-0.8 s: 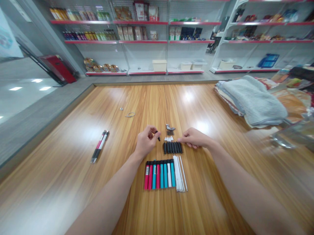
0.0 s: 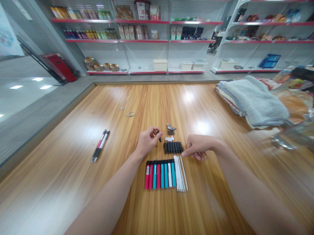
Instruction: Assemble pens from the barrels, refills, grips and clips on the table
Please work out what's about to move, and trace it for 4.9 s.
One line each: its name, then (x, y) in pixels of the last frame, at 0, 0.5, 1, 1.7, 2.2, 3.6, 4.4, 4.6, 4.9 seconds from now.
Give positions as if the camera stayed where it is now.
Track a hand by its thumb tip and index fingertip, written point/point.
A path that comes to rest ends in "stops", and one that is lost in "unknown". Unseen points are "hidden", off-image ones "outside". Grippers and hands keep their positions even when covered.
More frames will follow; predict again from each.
red pen barrel: (147, 175) (147, 175) (147, 181) (167, 134) (152, 133) (159, 138) stops
left hand: (162, 133)/(160, 132) (162, 136)/(160, 134) (161, 135)/(158, 134) (164, 138)/(168, 129) (157, 132)/(158, 131) (160, 138)/(163, 137) (162, 139)/(162, 139) stops
right hand: (183, 157)/(194, 158) (156, 177)/(157, 163) (147, 193)/(147, 172) (166, 141)/(172, 124) (166, 142)/(167, 141) (166, 142)/(163, 141) (171, 137)/(168, 136) stops

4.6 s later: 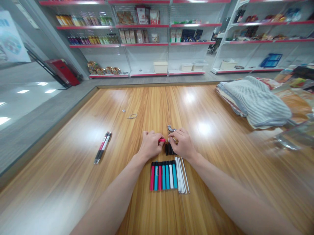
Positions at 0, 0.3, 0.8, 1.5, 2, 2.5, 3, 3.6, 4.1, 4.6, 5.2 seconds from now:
red pen barrel: (161, 140) (161, 140) (160, 139) (160, 138) (156, 139) (152, 131) (162, 141) (163, 140) hidden hidden hidden
white pen refill: (186, 176) (186, 176) (186, 176) (186, 176) (186, 176) (186, 176) (186, 176) (186, 176) (186, 175) (196, 171) (195, 173)
left hand: (163, 141)/(163, 142) (163, 141)/(163, 142) (161, 139)/(162, 141) (160, 139)/(161, 140) (165, 138)/(164, 140) (150, 127)/(155, 133) (163, 142)/(168, 140) (166, 140)/(166, 144) (167, 141)/(169, 145) (167, 142)/(169, 146) (168, 144)/(170, 148)
right hand: (172, 139)/(169, 138) (172, 139)/(169, 139) (172, 139)/(169, 139) (171, 139)/(168, 139) (167, 141)/(166, 140) (172, 139)/(166, 136) (173, 141)/(170, 137) (171, 138)/(167, 135) (183, 167)/(192, 166) (192, 164)/(188, 159) (192, 166)/(189, 164)

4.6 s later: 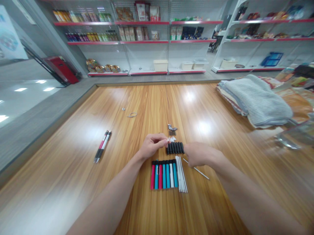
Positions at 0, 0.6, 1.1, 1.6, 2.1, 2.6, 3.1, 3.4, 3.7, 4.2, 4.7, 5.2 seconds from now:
white pen refill: (196, 170) (195, 172) (184, 153) (182, 145) (179, 143) (173, 144) (174, 140) (174, 141) (173, 143) (169, 134) stops
left hand: (168, 141)/(169, 145) (169, 143)/(170, 147) (170, 145)/(170, 148) (171, 146)/(169, 150) (171, 145)/(170, 149) (172, 148)/(172, 151) (170, 142)/(173, 145) (170, 143)/(173, 145) (171, 146)/(174, 149) (167, 136)/(166, 141) stops
right hand: (193, 163)/(189, 159) (193, 165)/(189, 163) (187, 153)/(187, 155) (183, 144)/(184, 147) (184, 141)/(184, 145) (176, 145)/(178, 149) (181, 136)/(179, 139) (179, 137)/(177, 140) (179, 138)/(175, 141) (180, 130)/(180, 132) (178, 134)/(179, 133) (178, 133)/(179, 133)

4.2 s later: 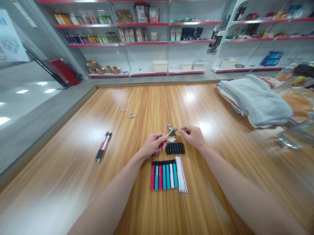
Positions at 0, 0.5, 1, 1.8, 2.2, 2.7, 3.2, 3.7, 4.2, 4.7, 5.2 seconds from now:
right hand: (180, 130)/(180, 132) (178, 134)/(179, 134) (177, 133)/(179, 133) (179, 133)/(178, 134) (178, 134)/(176, 135) (179, 133)/(177, 133) (178, 133)/(176, 133) (173, 136)/(173, 138) (174, 135)/(175, 139) (180, 127)/(179, 131) (180, 130)/(176, 127)

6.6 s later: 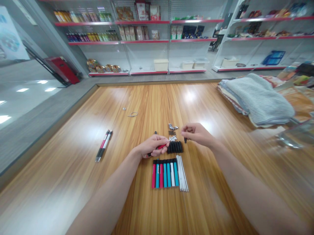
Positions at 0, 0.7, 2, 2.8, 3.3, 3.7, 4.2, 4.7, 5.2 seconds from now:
black pen grip: (185, 138) (175, 136) (171, 139) (172, 139) (171, 140) stops
right hand: (182, 135)/(183, 135) (177, 133)/(178, 134) (173, 140)/(172, 138) (173, 141)/(172, 138) (174, 140)/(172, 140) stops

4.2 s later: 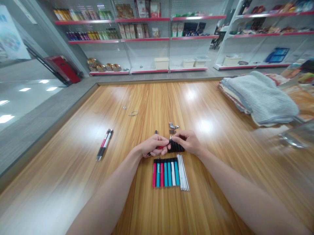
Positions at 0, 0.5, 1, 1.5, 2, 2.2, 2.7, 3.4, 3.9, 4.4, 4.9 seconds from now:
left hand: (169, 141)/(169, 149) (169, 145)/(174, 144) (168, 146)/(171, 146) (168, 146)/(173, 144) (168, 146)/(171, 139) (169, 146)/(169, 140) stops
right hand: (174, 139)/(173, 141) (174, 139)/(172, 139) (174, 139)/(173, 140) (174, 139)/(173, 140) (174, 140)/(172, 138) (173, 139)/(173, 141) (174, 140)/(173, 139) (174, 140)/(173, 140) (174, 139)/(182, 146) (184, 127)/(180, 124) (183, 133)/(179, 128)

